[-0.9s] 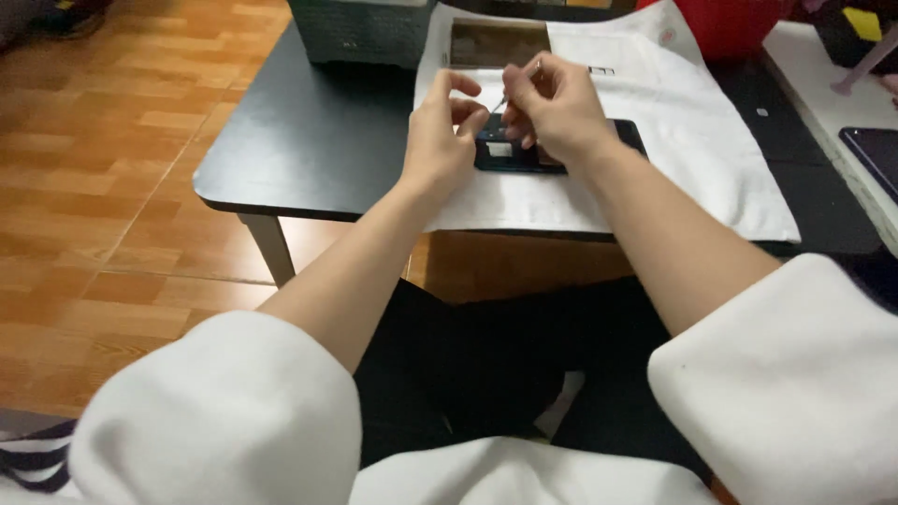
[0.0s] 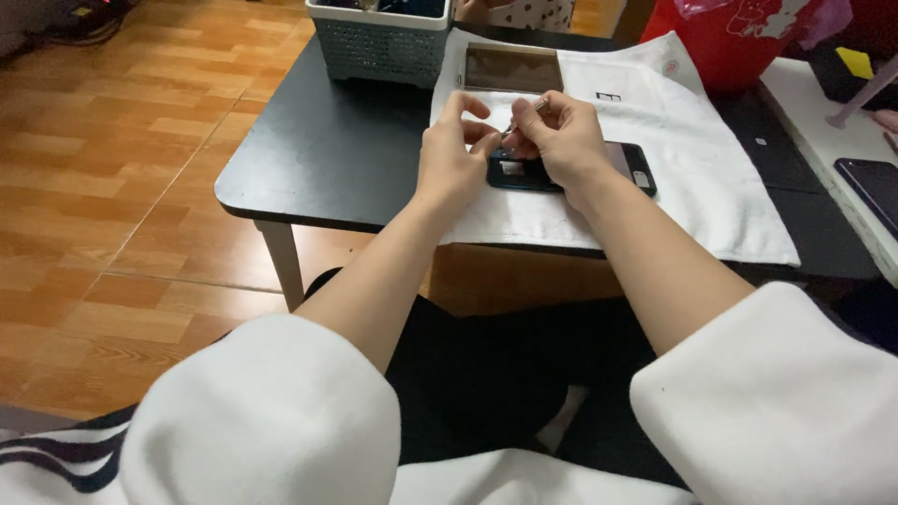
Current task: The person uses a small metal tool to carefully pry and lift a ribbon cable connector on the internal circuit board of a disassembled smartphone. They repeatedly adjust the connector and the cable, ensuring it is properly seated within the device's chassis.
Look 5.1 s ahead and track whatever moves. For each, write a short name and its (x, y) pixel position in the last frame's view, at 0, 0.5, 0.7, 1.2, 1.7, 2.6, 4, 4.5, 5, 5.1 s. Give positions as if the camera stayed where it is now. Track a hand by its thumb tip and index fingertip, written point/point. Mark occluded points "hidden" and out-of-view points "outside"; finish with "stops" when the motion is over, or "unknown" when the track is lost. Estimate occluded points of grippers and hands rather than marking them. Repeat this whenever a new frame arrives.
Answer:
small thin metal tool: (525, 118) (524, 119) (524, 120) (527, 118) (526, 119) (506, 116) (503, 105) stops
left hand: (494, 136)/(488, 120) (494, 135)/(486, 123) (493, 136)/(486, 124) (495, 141)/(492, 124) (493, 135)/(488, 122) (484, 140)/(489, 145) (486, 133)/(497, 131) (491, 123)/(492, 131) (494, 130)/(499, 133) (490, 129)/(501, 135)
right hand: (514, 98)/(518, 125) (515, 100)/(518, 124) (513, 101)/(515, 125) (508, 97)/(512, 122) (508, 99)/(512, 121) (487, 106)/(497, 118) (486, 98)/(493, 104) (488, 111)/(500, 114) (494, 104)/(492, 103) (492, 101)/(496, 109)

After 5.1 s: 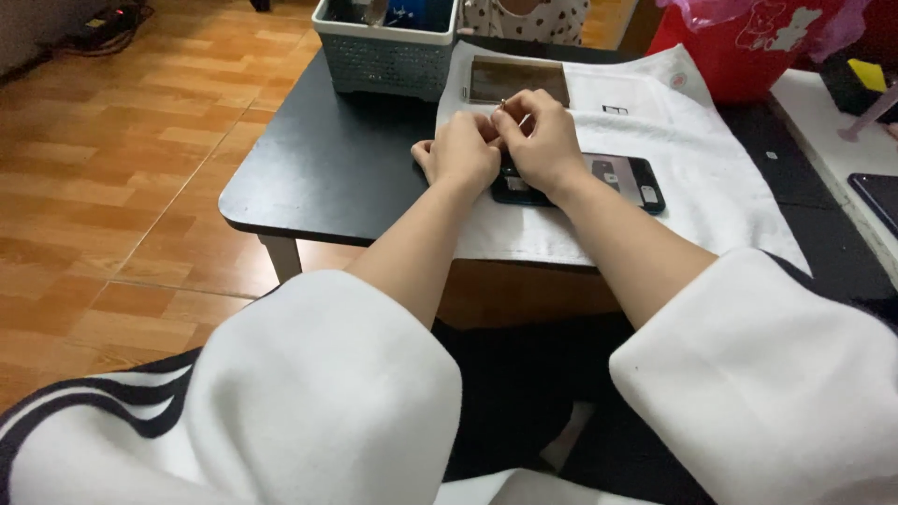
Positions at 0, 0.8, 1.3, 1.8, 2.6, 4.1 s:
right hand: (496, 113)/(499, 121) (496, 111)/(505, 123) (491, 113)/(514, 127) (497, 116)/(505, 125) (492, 110)/(506, 123) (493, 104)/(518, 126)

